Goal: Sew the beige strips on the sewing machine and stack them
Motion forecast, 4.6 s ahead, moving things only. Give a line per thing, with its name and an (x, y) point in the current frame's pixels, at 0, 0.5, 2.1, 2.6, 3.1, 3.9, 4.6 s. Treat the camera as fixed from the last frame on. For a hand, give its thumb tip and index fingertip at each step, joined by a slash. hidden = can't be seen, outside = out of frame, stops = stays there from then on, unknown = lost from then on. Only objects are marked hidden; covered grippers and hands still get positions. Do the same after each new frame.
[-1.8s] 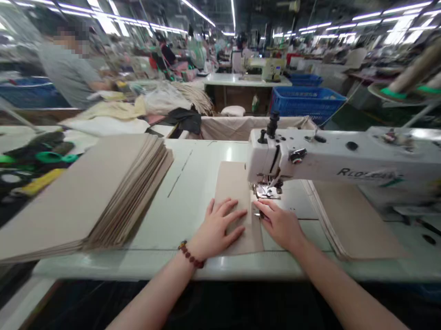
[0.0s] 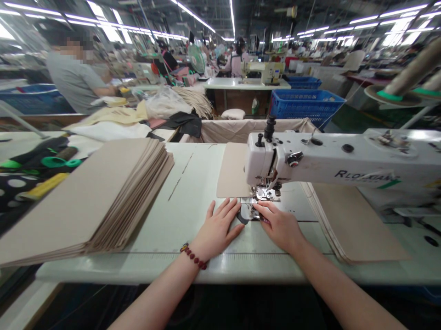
beige fabric strip: (236, 168) (236, 168) (231, 260) (228, 263) (230, 262) (230, 266) hidden
pink thread snips: (264, 219) (263, 218) (292, 217) (313, 295) (302, 289) (310, 279) (302, 250)
right hand: (265, 220)/(254, 205) (265, 219)/(254, 205) (292, 222)/(290, 225) (318, 309)/(316, 308) (308, 300)/(309, 305) (312, 292)/(301, 280) (299, 262)/(296, 253)

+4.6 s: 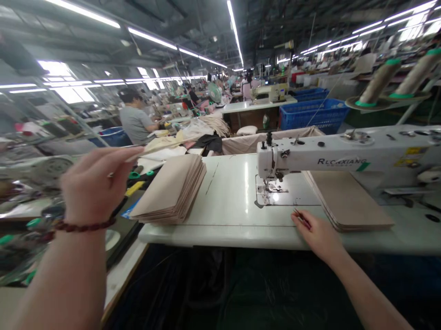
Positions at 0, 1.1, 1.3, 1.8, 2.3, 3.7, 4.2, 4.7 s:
pink thread snips: (303, 220) (307, 209) (303, 211) (308, 214) stops
right hand: (295, 218)/(296, 217) (300, 213)/(301, 200) (302, 228)/(301, 216) (309, 316)/(299, 291) (270, 300)/(266, 274) (249, 277)/(245, 278) (286, 276)/(282, 273) (244, 254)/(238, 254)

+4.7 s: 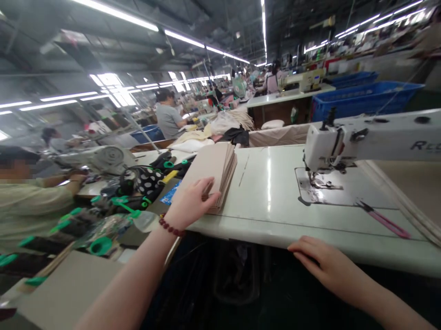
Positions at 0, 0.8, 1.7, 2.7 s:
beige fabric strip: (205, 170) (269, 296) outside (207, 138)
left hand: (218, 193)/(215, 180) (230, 216)/(227, 230) (216, 231)/(211, 240) (188, 147)/(182, 142)
right hand: (299, 256)/(289, 255) (280, 252)/(278, 262) (358, 319)/(358, 325) (341, 228)/(331, 223)

